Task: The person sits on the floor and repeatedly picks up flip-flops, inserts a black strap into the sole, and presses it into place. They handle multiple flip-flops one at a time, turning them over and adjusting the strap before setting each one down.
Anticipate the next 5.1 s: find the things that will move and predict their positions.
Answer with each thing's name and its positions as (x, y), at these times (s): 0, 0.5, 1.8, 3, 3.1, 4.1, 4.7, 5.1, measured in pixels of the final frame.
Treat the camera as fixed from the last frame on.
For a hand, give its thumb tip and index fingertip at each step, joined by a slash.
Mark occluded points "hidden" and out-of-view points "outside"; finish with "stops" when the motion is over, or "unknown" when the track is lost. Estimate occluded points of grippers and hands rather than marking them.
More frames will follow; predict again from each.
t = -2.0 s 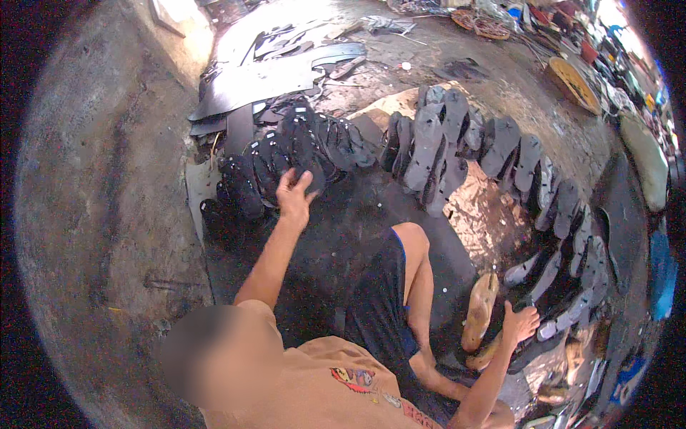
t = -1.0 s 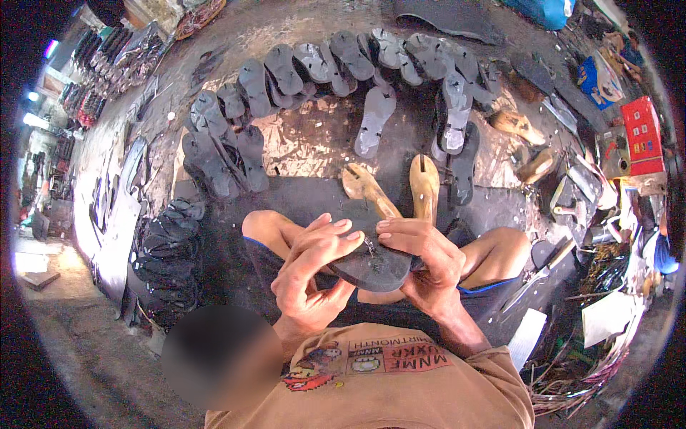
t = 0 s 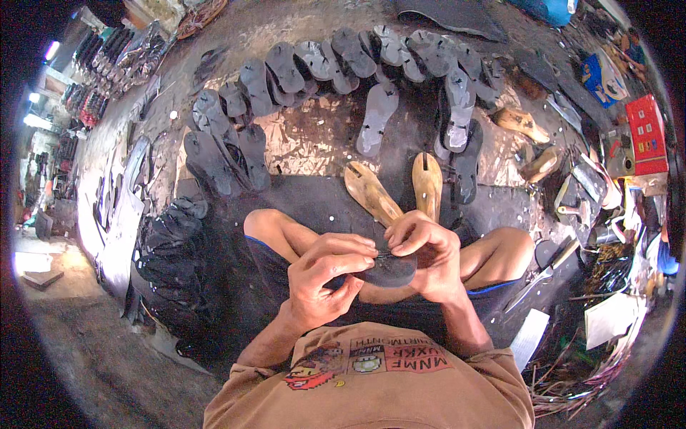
black flip-flop: (384, 266) (297, 200) (350, 226) (359, 247) (354, 233) (294, 208) (158, 287) (148, 300)
black flip-flop: (376, 118) (376, 118) (376, 118) (376, 118) (376, 118) (376, 118) (387, 113) (346, 131)
wooden shoe last: (370, 191) (389, 205) (341, 240) (411, 238) (406, 229) (387, 197) stops
left hand: (368, 269)/(357, 256) (260, 159)/(273, 135) (301, 243)/(340, 235) (352, 251)/(360, 261) (349, 249)/(362, 254) (315, 242)/(293, 222) (175, 290)/(175, 296) (258, 234)/(235, 217)
right hand: (387, 271)/(388, 247) (394, 234)/(400, 204) (387, 247)/(375, 257) (406, 296)/(388, 255) (391, 294)/(404, 239) (371, 223)/(395, 170) (372, 150)/(393, 130) (397, 192)/(395, 180)

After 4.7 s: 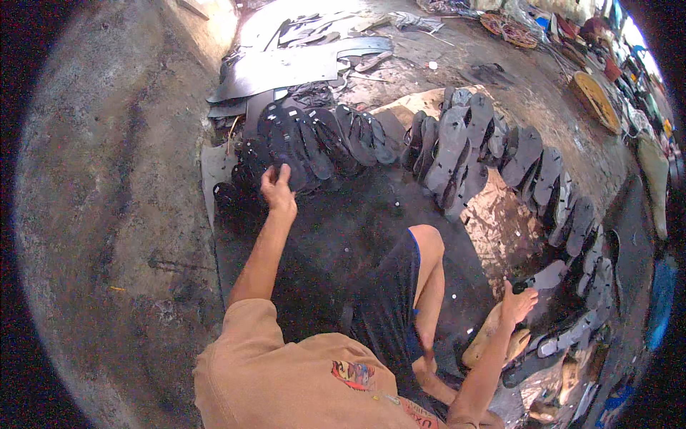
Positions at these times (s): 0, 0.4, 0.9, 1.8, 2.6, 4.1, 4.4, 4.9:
black flip-flop: (542, 279) (537, 277) (519, 402) (502, 398) (500, 317) (482, 343) (487, 355) (517, 331)
wooden shoe last: (514, 346) (514, 346) (514, 346) (514, 346) (504, 353) (452, 327) (452, 336) (501, 340)
left hand: (289, 165)/(278, 164) (433, 258)/(433, 222) (485, 376)/(520, 374) (469, 378)/(502, 380) (520, 266)/(525, 243) (466, 301)/(473, 319) (460, 314)/(473, 339) (504, 349)/(500, 327)
right hand: (509, 284)/(531, 290) (510, 342)/(514, 333) (481, 390)/(509, 379) (473, 392)/(502, 384) (492, 370)/(506, 360) (470, 361)/(455, 346) (448, 372)/(432, 365) (450, 374)/(494, 366)

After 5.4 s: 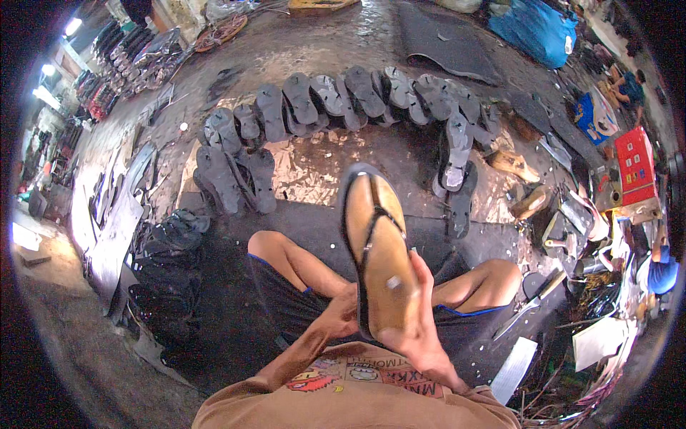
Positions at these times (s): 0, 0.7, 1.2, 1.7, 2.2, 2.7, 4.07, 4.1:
black flip-flop: (356, 249) (324, 224) (413, 260) (156, 260) (168, 259) hidden hidden hidden
black flip-flop: (457, 152) (457, 152) (457, 152) (457, 152) (471, 156) (470, 153) (326, 226) (322, 226)
wooden shoe last: (384, 263) (394, 255) (407, 241) (417, 230) stops
left hand: (368, 303)/(386, 281) (314, 224)/(346, 229) (391, 319)/(412, 304) (183, 272)/(176, 271) (202, 237)/(211, 233) (301, 215)/(297, 193) (299, 190)/(315, 170) (295, 188)/(306, 169)
right hand: (382, 331)/(408, 259) (398, 291)/(428, 241) (395, 234)/(408, 178) (447, 186)/(468, 169) (458, 186)/(481, 179) (483, 211)/(472, 215) (386, 251)/(403, 227) (391, 254)/(406, 228)

